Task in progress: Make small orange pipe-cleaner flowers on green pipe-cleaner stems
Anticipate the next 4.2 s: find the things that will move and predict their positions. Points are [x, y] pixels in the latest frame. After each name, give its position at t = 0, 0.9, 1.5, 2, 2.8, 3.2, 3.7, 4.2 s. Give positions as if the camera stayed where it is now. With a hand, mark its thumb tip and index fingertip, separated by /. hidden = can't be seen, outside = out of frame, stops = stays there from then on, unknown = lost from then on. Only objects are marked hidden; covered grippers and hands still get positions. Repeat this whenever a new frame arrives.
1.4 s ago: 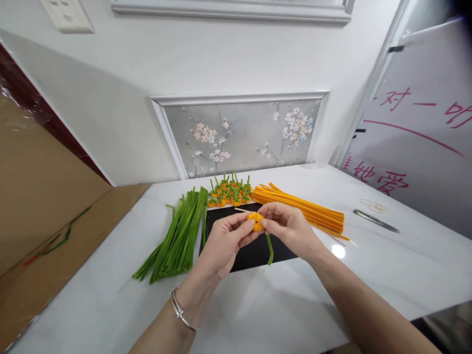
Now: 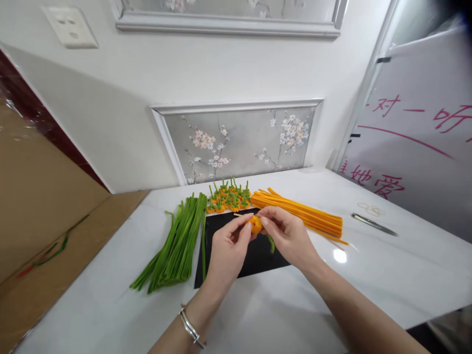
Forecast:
left hand: [253, 225]/[256, 216] [256, 224]/[259, 222] [258, 225]/[258, 228] [254, 221]/[251, 211] [256, 224]/[259, 223] [255, 222]/[257, 220] [245, 215]/[253, 218] [241, 220]/[244, 215]
right hand: [262, 220]/[258, 217] [260, 228]/[256, 225] [258, 226]/[261, 228] [268, 218]/[263, 211] [265, 226]/[253, 224] [264, 225]/[251, 222] [266, 225]/[260, 223] [267, 220]/[261, 220]

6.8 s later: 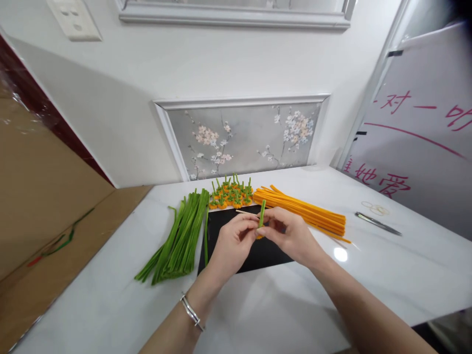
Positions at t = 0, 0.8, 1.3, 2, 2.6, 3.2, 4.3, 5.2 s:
orange pipe-cleaner flower with green stem: [260, 230] [257, 229] [260, 226] [260, 225] [259, 231] [260, 230] [259, 240] [257, 220]
left hand: [260, 229]/[266, 233] [256, 225]/[263, 228] [258, 225]/[266, 229] [258, 225]/[266, 228] [262, 234]/[271, 230] [262, 236]/[273, 229] [263, 239]/[265, 248] [248, 232]/[262, 225]
right hand: [260, 227]/[259, 224] [263, 229]/[263, 237] [262, 222]/[264, 226] [260, 223]/[263, 227] [262, 225]/[267, 232] [260, 224]/[268, 232] [263, 233]/[266, 240] [261, 223]/[268, 238]

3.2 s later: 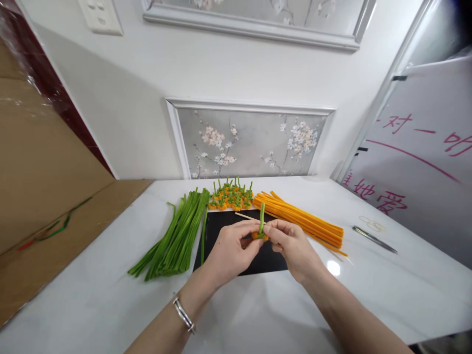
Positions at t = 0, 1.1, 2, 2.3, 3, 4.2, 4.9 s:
orange pipe-cleaner flower with green stem: [260, 234] [259, 244] [260, 223] [260, 222] [259, 225] [259, 229] [259, 224]
left hand: [262, 240]/[273, 234] [263, 243]/[264, 252] [250, 235]/[265, 228] [253, 230]/[265, 229] [257, 227]/[264, 232] [256, 226]/[256, 239] [260, 228]/[258, 223]
right hand: [262, 227]/[268, 237] [264, 237]/[266, 245] [264, 227]/[269, 243] [271, 228]/[263, 235] [267, 222]/[263, 231] [268, 219]/[259, 229] [267, 213]/[266, 217]

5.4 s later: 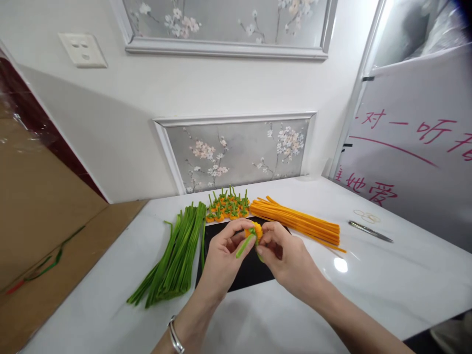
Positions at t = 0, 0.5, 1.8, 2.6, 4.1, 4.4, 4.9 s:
orange pipe-cleaner flower with green stem: [254, 233] [255, 242] [254, 237] [255, 248] [258, 246] [258, 250] [258, 242]
left hand: [256, 237]/[254, 229] [258, 235]/[262, 233] [259, 233]/[258, 228] [259, 236]/[262, 237] [257, 237]/[264, 229] [258, 238]/[265, 230] [258, 237]/[264, 226]
right hand: [262, 247]/[259, 236] [273, 248]/[268, 251] [260, 240]/[260, 238] [266, 237]/[257, 246] [265, 241]/[260, 245] [265, 240]/[258, 248] [271, 236]/[263, 235]

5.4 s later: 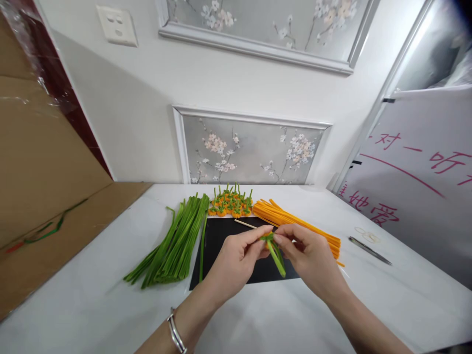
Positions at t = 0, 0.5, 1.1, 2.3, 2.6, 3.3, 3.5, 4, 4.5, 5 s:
orange pipe-cleaner flower with green stem: [268, 238] [269, 251] [269, 251] [265, 241] [266, 241] [264, 242] [265, 246] [265, 262] [269, 241] [266, 245]
left hand: [267, 241]/[276, 227] [276, 246]/[285, 240] [272, 238]/[270, 240] [262, 236]/[268, 237] [264, 236]/[269, 238] [265, 236]/[269, 235] [267, 236]/[272, 237] [276, 249]/[275, 259] [264, 240]/[275, 239] [266, 238]/[274, 240]
right hand: [275, 236]/[273, 241] [277, 237]/[267, 245] [284, 238]/[272, 244] [268, 238]/[265, 239] [269, 240]/[265, 239] [269, 241]/[263, 240] [271, 241]/[267, 241] [271, 250]/[263, 261] [274, 241]/[276, 255] [276, 246]/[270, 257]

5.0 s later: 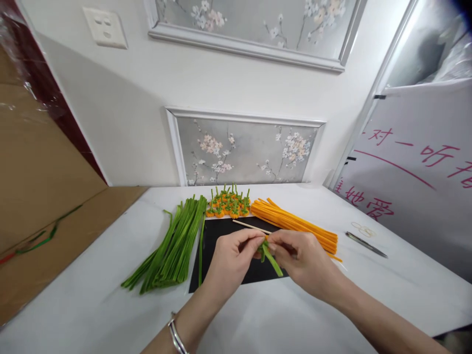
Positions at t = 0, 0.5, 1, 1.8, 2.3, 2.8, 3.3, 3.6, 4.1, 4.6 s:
orange pipe-cleaner flower with green stem: [264, 245] [262, 241] [262, 237] [264, 238] [264, 234] [262, 235] [262, 235] [261, 233] [259, 230] [263, 244]
left hand: [264, 238]/[271, 239] [261, 234]/[265, 240] [257, 226]/[265, 231] [264, 236]/[266, 237] [261, 236]/[263, 239] [260, 236]/[263, 240] [261, 237]/[264, 241] [258, 234]/[259, 237] [258, 230]/[256, 235] [267, 232]/[260, 240]
right hand: [273, 245]/[268, 257] [276, 238]/[267, 238] [271, 233]/[267, 240] [268, 249]/[273, 259] [268, 243]/[268, 256] [269, 248]/[265, 251] [271, 247]/[265, 248] [268, 238]/[266, 249] [267, 230]/[264, 229] [274, 239]/[262, 247]

